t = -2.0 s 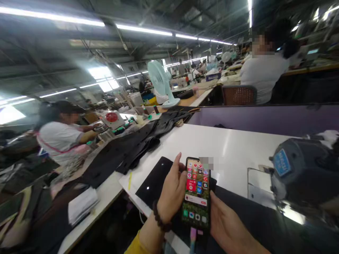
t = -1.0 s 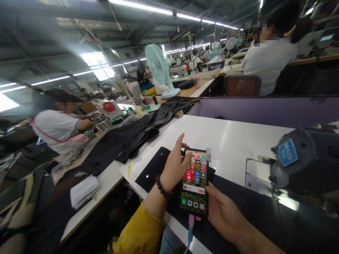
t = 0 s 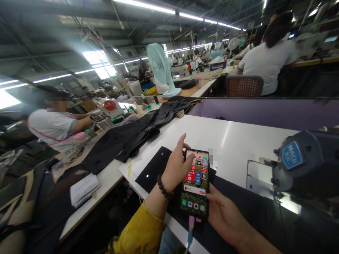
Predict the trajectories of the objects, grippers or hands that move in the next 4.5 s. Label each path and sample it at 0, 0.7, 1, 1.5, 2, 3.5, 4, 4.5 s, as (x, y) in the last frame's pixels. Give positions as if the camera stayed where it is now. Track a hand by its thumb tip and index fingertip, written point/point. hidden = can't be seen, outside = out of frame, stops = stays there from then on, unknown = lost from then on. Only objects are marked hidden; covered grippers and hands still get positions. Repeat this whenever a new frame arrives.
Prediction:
left hand: (192, 154)/(186, 135) (187, 153)/(183, 137) (181, 159)/(177, 144) (184, 167)/(180, 148) (196, 206)/(190, 160) (194, 170)/(183, 147) (186, 163)/(183, 148) (186, 164)/(183, 148)

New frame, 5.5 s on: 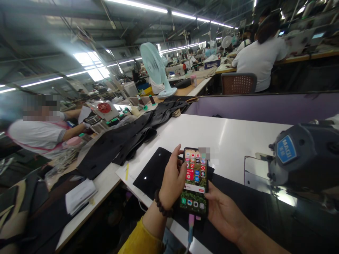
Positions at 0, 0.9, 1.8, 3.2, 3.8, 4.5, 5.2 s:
black smartphone with charging cable: (194, 182) (194, 182) (194, 182) (196, 182) (195, 183) (190, 200) (171, 172)
left hand: (184, 163)/(181, 146) (186, 167)/(181, 147) (187, 165)/(180, 147) (202, 213)/(187, 168) (200, 212)/(186, 174) (188, 227)/(176, 192) (173, 188)/(163, 163)
right hand: (204, 195)/(195, 174) (203, 195)/(196, 174) (204, 196)/(194, 174) (203, 193)/(194, 173) (202, 199)/(194, 175) (205, 178)/(193, 179) (192, 244)/(185, 226)

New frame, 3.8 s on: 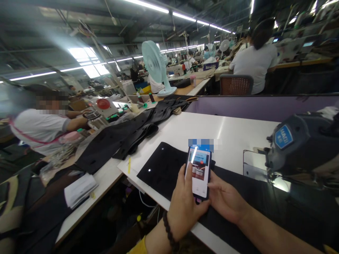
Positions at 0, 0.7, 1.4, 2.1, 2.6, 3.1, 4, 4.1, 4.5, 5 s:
black smartphone with charging cable: (199, 172) (194, 188) (175, 165) (176, 166) (175, 166) (191, 184) outside outside outside outside
left hand: (203, 199)/(190, 164) (192, 213)/(181, 179) (176, 180)/(167, 156) (178, 180)/(172, 161) (177, 182)/(169, 158) (190, 206)/(179, 171) outside outside outside outside
right hand: (207, 185)/(198, 164) (208, 168)/(197, 169) (198, 224)/(190, 210) outside/(325, 247) unknown

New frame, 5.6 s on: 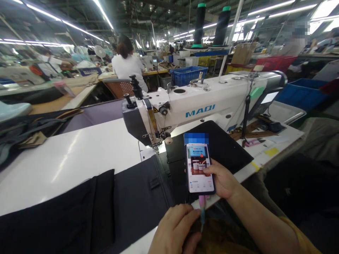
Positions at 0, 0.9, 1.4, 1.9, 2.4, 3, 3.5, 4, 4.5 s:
left hand: (200, 231)/(202, 213) (199, 229)/(202, 216) (199, 227)/(203, 216) (196, 226)/(203, 215) (207, 208)/(203, 178) (222, 183)/(207, 151) (214, 201)/(198, 161) (210, 198)/(196, 163) (217, 193)/(201, 160)

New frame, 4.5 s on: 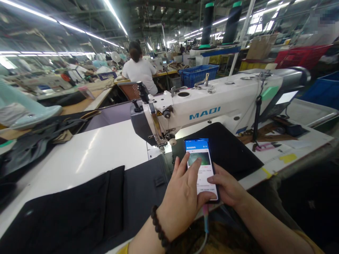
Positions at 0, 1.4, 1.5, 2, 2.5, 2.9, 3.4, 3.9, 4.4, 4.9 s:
left hand: (218, 197)/(203, 163) (195, 223)/(185, 188) (192, 220)/(184, 187) (192, 217)/(185, 186) (193, 218)/(188, 187) stops
right hand: (207, 181)/(198, 163) (206, 182)/(198, 164) (207, 182)/(198, 165) (206, 182)/(197, 164) (206, 181)/(198, 165) (207, 182)/(197, 165) (206, 179)/(198, 165) (206, 177)/(198, 165) (202, 174)/(199, 165) (202, 177)/(198, 166)

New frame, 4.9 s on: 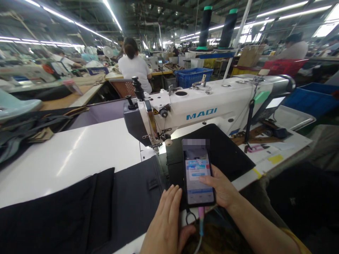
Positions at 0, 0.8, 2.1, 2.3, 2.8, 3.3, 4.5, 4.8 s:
left hand: (186, 221)/(182, 191) (186, 219)/(182, 190) (189, 221)/(182, 191) (188, 220)/(182, 191) (186, 219)/(182, 191) (188, 220)/(183, 191) (189, 221)/(181, 192) (194, 225)/(180, 191)
right hand: (198, 179)/(194, 167) (199, 180)/(194, 166) (199, 182)/(194, 167) (199, 182)/(194, 167) (201, 177)/(195, 166) (203, 169)/(196, 164) (204, 172)/(195, 164) (204, 173)/(196, 165)

